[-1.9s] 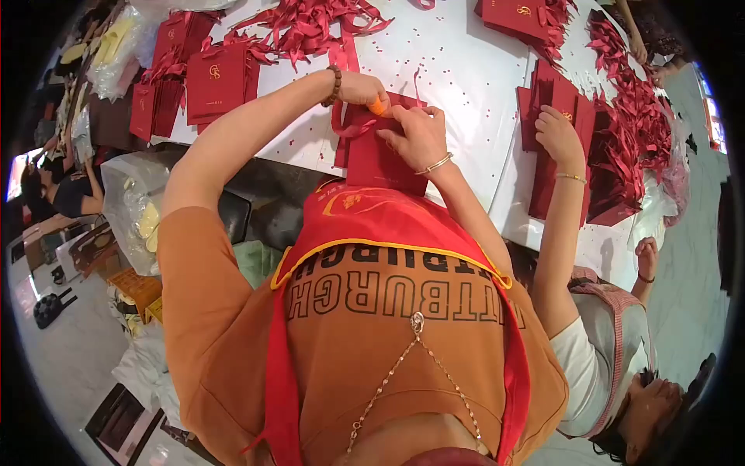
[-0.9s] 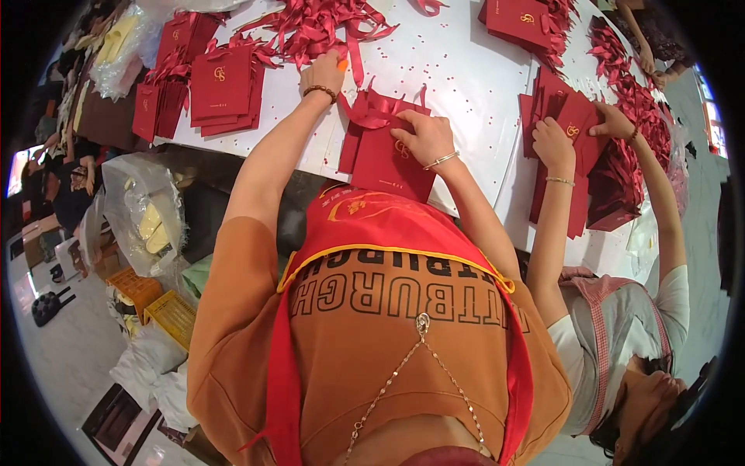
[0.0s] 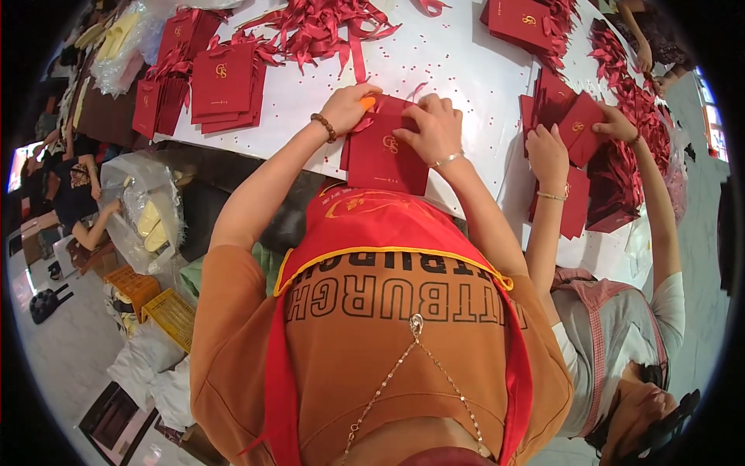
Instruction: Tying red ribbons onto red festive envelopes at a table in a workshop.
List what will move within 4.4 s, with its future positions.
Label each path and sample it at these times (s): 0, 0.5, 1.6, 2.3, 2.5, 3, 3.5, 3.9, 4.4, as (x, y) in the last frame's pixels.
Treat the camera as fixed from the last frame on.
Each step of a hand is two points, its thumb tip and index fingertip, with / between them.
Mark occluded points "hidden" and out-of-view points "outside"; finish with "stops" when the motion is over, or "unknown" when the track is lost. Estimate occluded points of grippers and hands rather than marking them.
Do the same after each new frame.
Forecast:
red paper gift bag with gold logo: (390, 146) (390, 146) (387, 147) (382, 146) (381, 146) (376, 143) (379, 145) (377, 147) (376, 151)
red satin ribbon: (363, 122) (366, 114) (345, 127) (343, 124) (340, 120) (336, 117) (340, 120) (337, 124) (347, 169)
left hand: (372, 95)/(382, 82) (391, 110)/(390, 111) (404, 130)/(397, 131) (402, 136)/(398, 132) (404, 134)/(400, 129) (395, 132)/(390, 128) (397, 138)/(395, 132) (399, 135)/(399, 131) (394, 134)/(387, 135)
right hand: (401, 132)/(407, 115) (412, 136)/(420, 126) (414, 138)/(417, 127) (415, 142)/(420, 134) (413, 140)/(420, 130) (409, 138)/(415, 132) (412, 143)/(414, 136) (414, 140)/(415, 130) (400, 146)/(399, 137)

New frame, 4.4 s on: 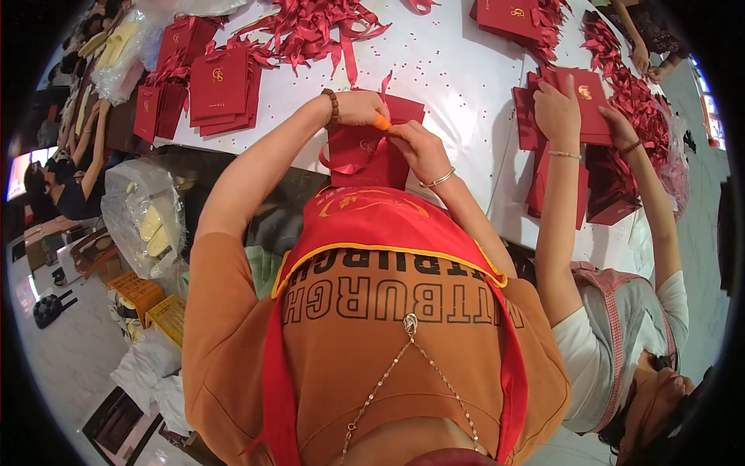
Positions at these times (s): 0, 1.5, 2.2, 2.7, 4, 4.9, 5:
red paper gift bag with gold logo: (369, 146) (370, 150) (370, 141) (301, 128) (294, 128) stops
red paper gift bag with gold logo: hidden (402, 110) (394, 130) (389, 142) (398, 146) stops
red satin ribbon: (341, 165) (376, 94) (372, 106) (294, 96) stops
red satin ribbon: hidden hidden hidden hidden (366, 128) (356, 98) (355, 98)
left hand: (387, 129)/(380, 131) (375, 50)/(371, 59) (354, 117)/(338, 96) (284, 103)/(287, 89) (372, 119)/(373, 118) stops
right hand: (393, 140)/(392, 131) (388, 150)/(406, 107) (396, 118)/(406, 107) (379, 144)/(387, 105) (395, 133)/(400, 117) stops

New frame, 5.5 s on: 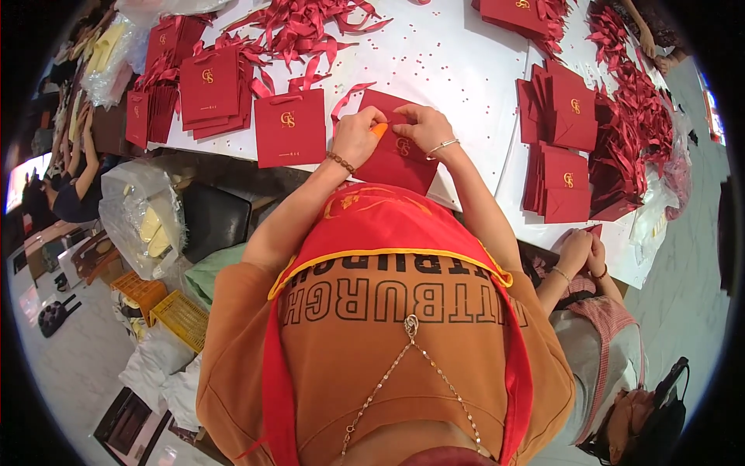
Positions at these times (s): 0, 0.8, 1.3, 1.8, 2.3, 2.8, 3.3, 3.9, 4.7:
red satin ribbon: (343, 101) (341, 102) (340, 104) (360, 140) (359, 147) (365, 142) (368, 118) (385, 115) (359, 113)
left hand: (382, 125)/(380, 119) (382, 125)/(383, 121) (390, 121)/(389, 117) (382, 106)/(373, 104) (378, 124)/(367, 125) (399, 100)/(397, 104) (371, 80)/(363, 74) (399, 108)/(403, 111) (400, 127)/(401, 122)
right hand: (394, 128)/(396, 113) (394, 129)/(395, 115) (398, 131)/(397, 119) (392, 136)/(397, 126) (390, 142)/(396, 135) (383, 147)/(388, 142) (392, 126)/(399, 117) (424, 139)/(429, 124) (412, 136)/(420, 122)

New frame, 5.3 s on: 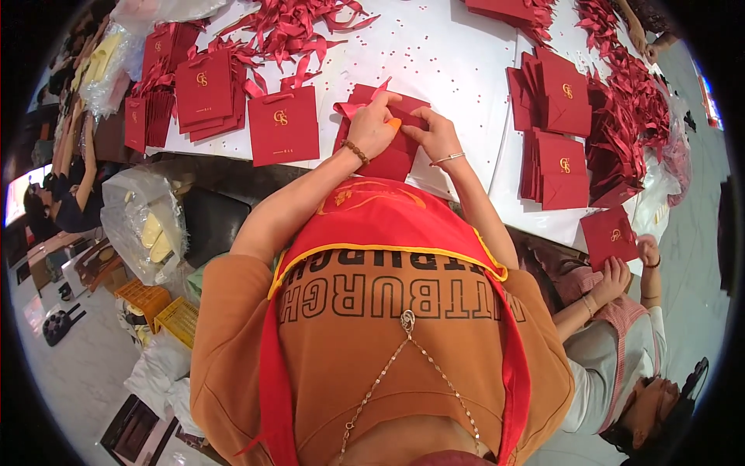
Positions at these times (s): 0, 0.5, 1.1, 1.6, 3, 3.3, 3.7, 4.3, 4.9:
red paper gift bag with gold logo: (383, 136) (382, 136) (383, 136) (377, 137) (374, 139) (373, 139) (370, 128) (403, 135) (399, 138)
red satin ribbon: (352, 110) (344, 112) (348, 110) (331, 107) (364, 129) (364, 132) (402, 76) (405, 80) (381, 83)
left hand: (395, 120)/(398, 111) (389, 120)/(397, 111) (392, 121)/(400, 113) (397, 109)/(395, 103) (398, 85)/(386, 90) (405, 106)/(408, 105) (369, 31)/(379, 28) (366, 84)/(367, 78) (345, 72)/(344, 68)
right hand: (404, 129)/(411, 116) (405, 127)/(405, 114) (406, 127)/(411, 117) (405, 132)/(404, 121) (399, 138)/(400, 130) (398, 138)/(397, 129) (412, 135)/(414, 128) (462, 106)/(460, 104) (417, 106)/(419, 100)

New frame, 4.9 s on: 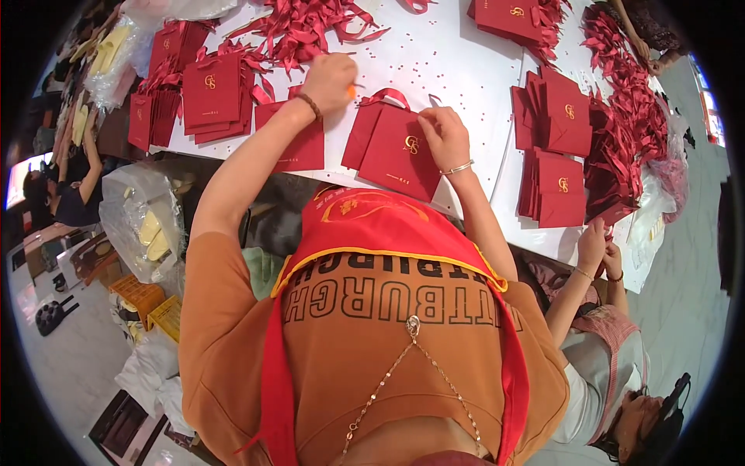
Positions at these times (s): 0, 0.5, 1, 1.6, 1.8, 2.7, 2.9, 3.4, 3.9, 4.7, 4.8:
red satin ribbon: (338, 64) (343, 86) (345, 87) (355, 90) (357, 95) (357, 84) (356, 83) (362, 142) (375, 132) (359, 124) (370, 131)
left hand: (353, 84)/(352, 80) (388, 134)/(390, 132) (393, 124)/(393, 122) (396, 130)/(396, 125) (401, 135)/(402, 130) (395, 128)/(397, 120) (400, 131)/(395, 121) (382, 128)/(377, 132) (391, 109)/(392, 114) (368, 67)/(367, 64) (391, 93)/(396, 90)
right hand: (422, 122)/(424, 115) (409, 126)/(411, 113) (403, 134)/(406, 119) (402, 133)/(400, 120) (407, 131)/(403, 121) (397, 138)/(399, 124) (396, 141)/(401, 126) (396, 149)/(398, 136) (393, 154)/(391, 141) (399, 137)/(407, 124) (398, 140)/(405, 127)

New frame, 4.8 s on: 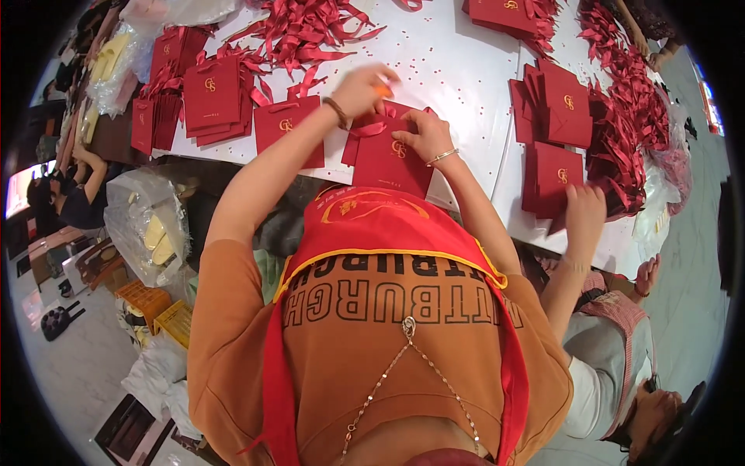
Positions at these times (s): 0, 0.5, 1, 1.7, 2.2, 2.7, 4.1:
red paper gift bag with gold logo: (393, 153) (395, 153) (386, 145) stops
red satin ribbon: (392, 98) (430, 110) (418, 104) (419, 106) (417, 108) (407, 106) (411, 111)
red satin ribbon: (368, 128) (371, 134) (344, 130) stops
left hand: (386, 90)/(391, 87) (393, 103)/(401, 92) (396, 132)/(394, 128) (395, 130)/(397, 126) (399, 132)/(399, 128) (391, 125)/(394, 123) (395, 132)/(397, 127)
right hand: (396, 136)/(403, 124) (418, 141)/(425, 128) (407, 135)/(413, 123) (407, 136)/(412, 125) (410, 135)/(412, 123) (404, 135)/(403, 125) (409, 139)/(409, 127)

